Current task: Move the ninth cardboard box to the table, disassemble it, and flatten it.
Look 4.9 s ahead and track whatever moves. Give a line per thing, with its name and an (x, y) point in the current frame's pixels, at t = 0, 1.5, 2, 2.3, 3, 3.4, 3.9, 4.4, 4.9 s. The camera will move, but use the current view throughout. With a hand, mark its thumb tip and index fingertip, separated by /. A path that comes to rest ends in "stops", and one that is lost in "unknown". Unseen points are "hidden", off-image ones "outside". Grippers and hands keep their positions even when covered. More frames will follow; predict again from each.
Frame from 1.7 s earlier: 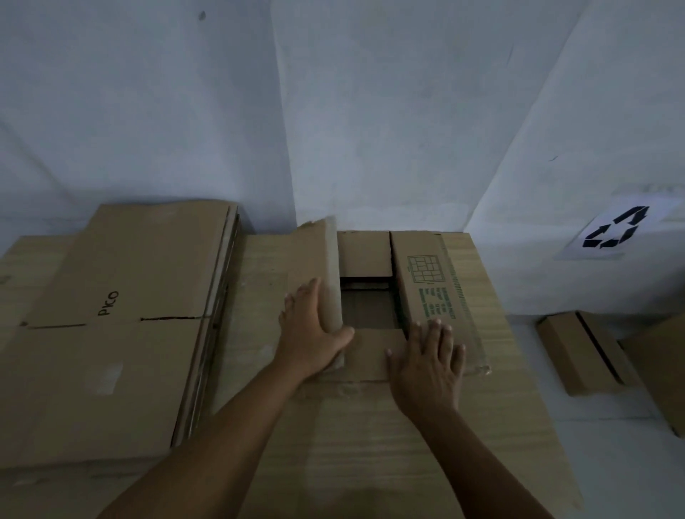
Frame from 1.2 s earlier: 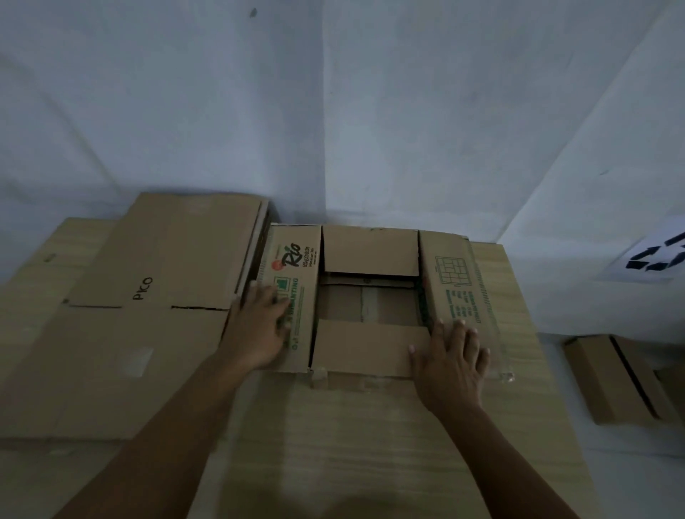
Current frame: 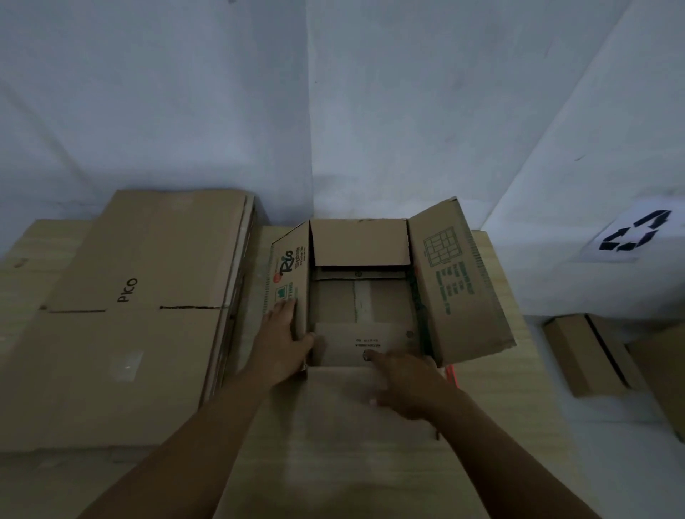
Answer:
cardboard box with green Rio print inside: (366, 310) (365, 330) (366, 332) (366, 331) (363, 341) (340, 346) (364, 314) (357, 321) (329, 323)
left hand: (313, 332)/(289, 295) (301, 317)/(287, 291) (305, 315)/(290, 291) (290, 323)/(282, 299) (212, 367)/(216, 344) (195, 344)/(200, 326) (334, 328)/(325, 296) (331, 320)/(309, 287) (208, 314)/(242, 335)
right hand: (369, 399)/(368, 356) (392, 219)/(386, 201) (370, 262)/(377, 229) (375, 263)/(384, 229) (267, 415)/(257, 360) (260, 347)/(280, 289) (418, 330)/(500, 309) (357, 335)/(373, 288) (355, 334)/(367, 297)

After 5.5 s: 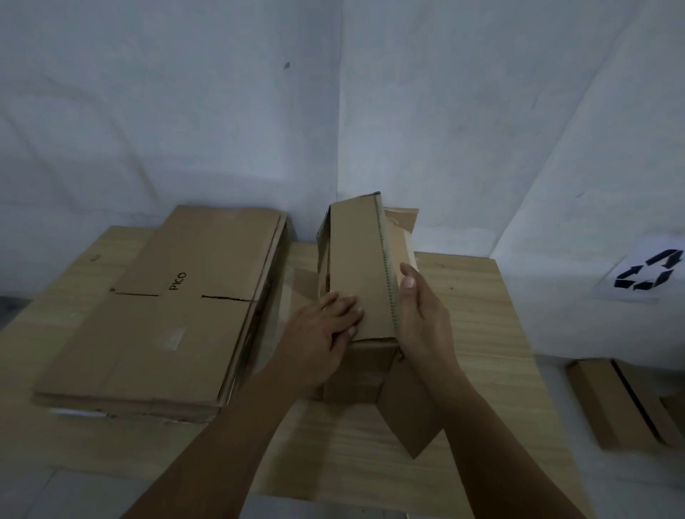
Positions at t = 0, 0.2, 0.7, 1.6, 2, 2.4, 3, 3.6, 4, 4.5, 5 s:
cardboard box with green Rio print inside: (364, 310) (359, 304) (370, 300) (356, 291) (350, 286) (345, 277) (344, 273) (356, 342) (356, 347) (363, 359) (338, 350)
left hand: (354, 326)/(360, 309) (344, 316)/(333, 287) (328, 285)/(336, 275) (297, 304)/(281, 281) (340, 233)/(318, 216) (341, 216)/(310, 194) (346, 309)/(320, 292) (315, 327)/(305, 324) (307, 341)/(283, 350) (293, 362)/(277, 344) (265, 344)/(247, 314)
right hand: (409, 275)/(403, 261) (358, 305)/(371, 275) (355, 320)/(375, 284) (346, 308)/(364, 275) (347, 316)/(364, 293) (340, 324)/(362, 283) (379, 305)/(389, 290) (375, 354)/(386, 324) (389, 368)/(424, 345) (421, 357)/(437, 328) (408, 344)/(425, 309)

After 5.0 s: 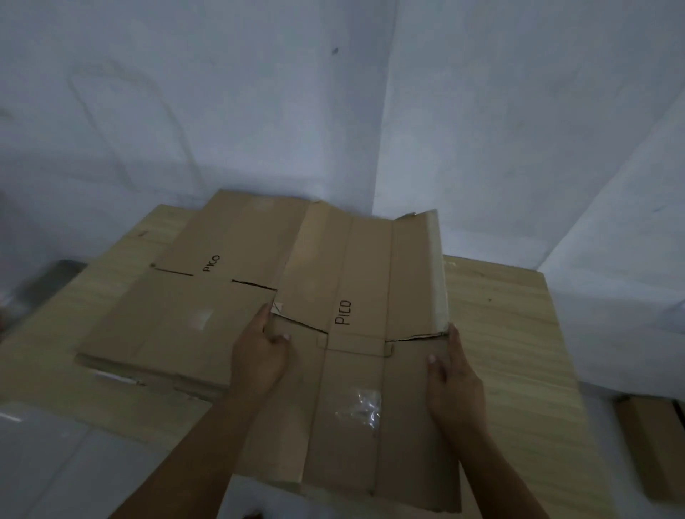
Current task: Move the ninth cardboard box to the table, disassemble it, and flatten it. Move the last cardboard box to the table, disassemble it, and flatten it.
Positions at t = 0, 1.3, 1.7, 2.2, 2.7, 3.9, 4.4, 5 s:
cardboard box with green Rio print inside: (355, 353) (198, 287) (187, 284) (275, 304) stops
left hand: (284, 335)/(270, 302) (144, 282)/(142, 263) (164, 270)/(175, 255) (327, 353)/(343, 315) outside/(595, 509) outside outside outside
right hand: (432, 355)/(456, 321) (227, 300)/(277, 288) (256, 296)/(296, 286) (383, 406)/(441, 417) outside outside outside outside

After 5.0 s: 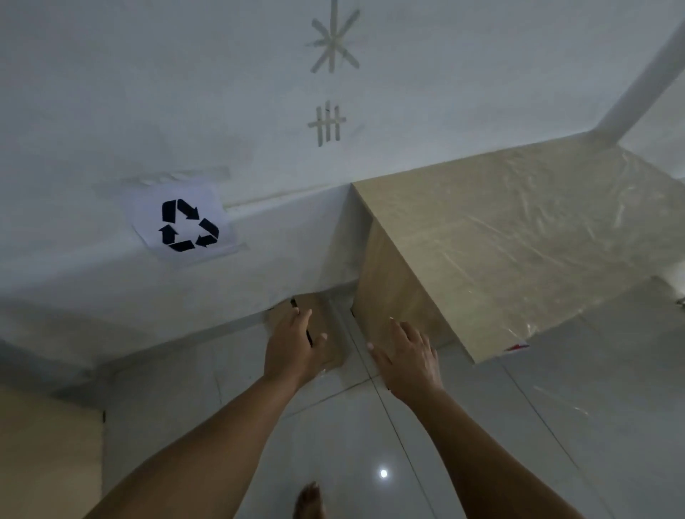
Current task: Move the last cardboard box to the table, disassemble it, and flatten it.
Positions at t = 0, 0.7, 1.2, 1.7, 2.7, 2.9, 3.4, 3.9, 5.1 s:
plain taped cardboard box: (308, 330) (308, 330) (302, 334) (301, 328) (248, 330) (230, 364) (148, 505) outside outside
left hand: (322, 330)/(305, 306) (295, 334)/(278, 324) (299, 352)/(285, 347) (299, 344)/(282, 338) (237, 365)/(195, 359) (220, 412)/(170, 409) outside outside outside
right hand: (370, 340)/(393, 316) (322, 328)/(328, 313) (319, 343)/(326, 329) (317, 341)/(326, 324) (282, 350)/(296, 312) (268, 386)/(281, 339) outside/(215, 448) outside outside

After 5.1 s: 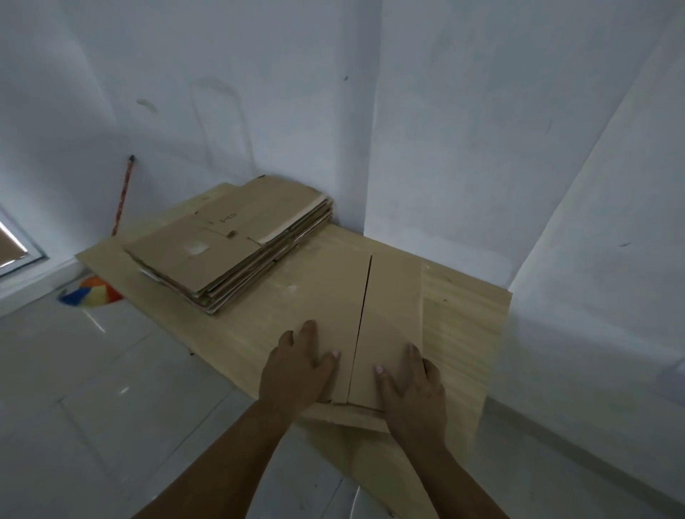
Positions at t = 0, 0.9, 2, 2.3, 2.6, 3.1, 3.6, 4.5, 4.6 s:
plain taped cardboard box: (361, 334) (344, 276) (336, 237) (322, 225) (326, 224) (342, 246) (351, 261) stops
red utility knife: (383, 370) (383, 370) (383, 370) (383, 370) (383, 370) (383, 370) (362, 347) (326, 306) (327, 308)
left hand: (334, 349)/(309, 318) (326, 293)/(312, 270) (315, 233)/(324, 250) (308, 203)/(314, 194) (337, 248)/(332, 215) (303, 251)/(315, 238) (308, 265)/(312, 248) (313, 265)/(322, 255) (314, 265)/(323, 255)
right hand: (382, 367)/(413, 343) (352, 301)/(393, 309) (334, 235)/(375, 228) (332, 226)/(352, 228) (344, 267)/(341, 259) (350, 285)/(374, 286) (369, 329)/(385, 324) (322, 308)/(334, 306) (322, 312)/(334, 308)

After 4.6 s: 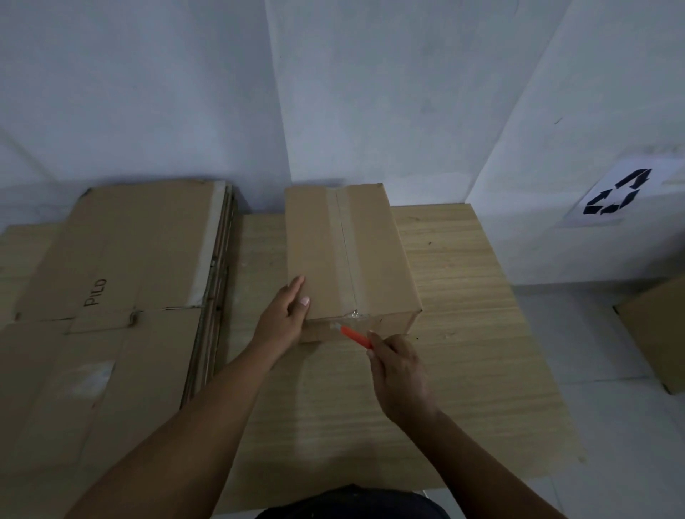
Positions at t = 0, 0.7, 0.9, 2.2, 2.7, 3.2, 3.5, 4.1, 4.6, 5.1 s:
plain taped cardboard box: (350, 260) (350, 259) (348, 258) (346, 251) (344, 249) (345, 251) (348, 250) (351, 261) (350, 308) (345, 315)
red utility knife: (356, 336) (355, 331) (376, 326) (348, 196) (334, 189) (338, 212) (351, 261) (377, 337) (390, 264) (365, 208)
left hand: (306, 296)/(301, 274) (309, 299)/(301, 275) (306, 300)/(299, 276) (315, 272)/(315, 249) (314, 271)/(316, 251) (313, 271)/(315, 254) (323, 269)/(314, 251) (328, 277)/(318, 255) (318, 325)/(312, 310) (318, 231)/(311, 218)
right hand: (369, 351)/(370, 334) (367, 343)/(366, 330) (389, 334)/(388, 326) (353, 206)/(353, 202) (342, 202)/(340, 195) (347, 223)/(345, 228) (360, 275)/(358, 281) (388, 339)/(380, 339) (408, 271)/(399, 268) (380, 207)/(372, 209)

